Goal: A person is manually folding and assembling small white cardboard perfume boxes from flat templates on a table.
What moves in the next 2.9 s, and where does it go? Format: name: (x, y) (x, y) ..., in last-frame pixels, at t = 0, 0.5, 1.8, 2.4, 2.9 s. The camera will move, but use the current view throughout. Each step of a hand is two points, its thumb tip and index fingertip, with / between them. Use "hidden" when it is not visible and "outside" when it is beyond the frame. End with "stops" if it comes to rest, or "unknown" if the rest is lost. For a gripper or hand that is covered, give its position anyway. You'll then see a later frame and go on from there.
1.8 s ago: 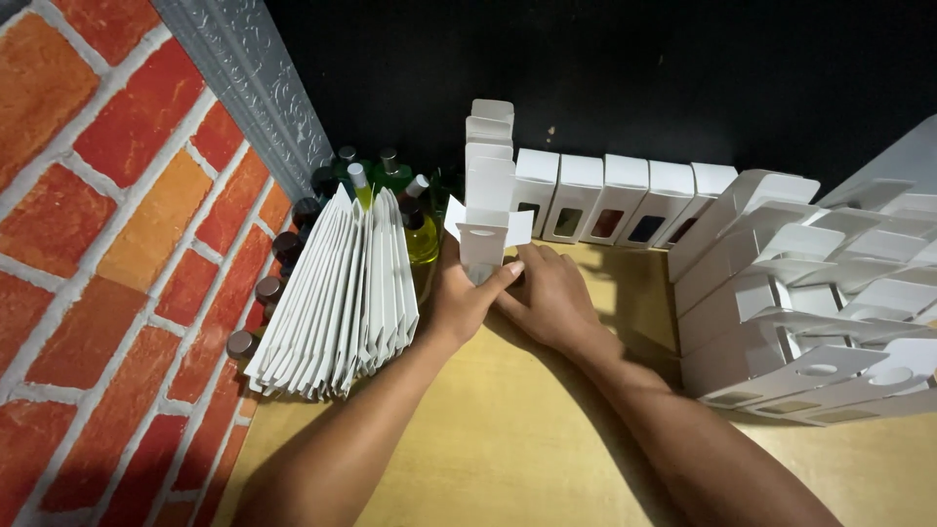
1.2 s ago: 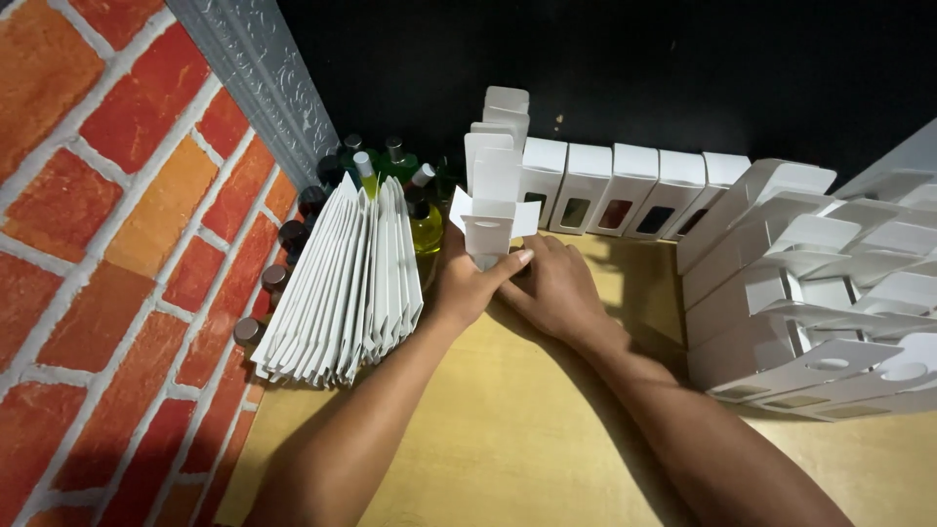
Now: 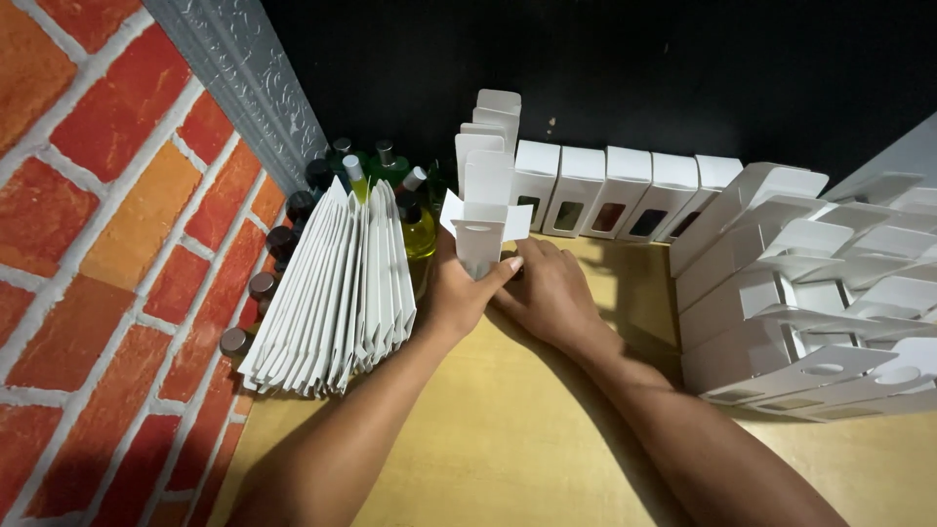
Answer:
left hand: (515, 265)/(463, 217) (516, 265)/(466, 215) (522, 267)/(471, 221) (517, 266)/(486, 235) (515, 257)/(509, 267)

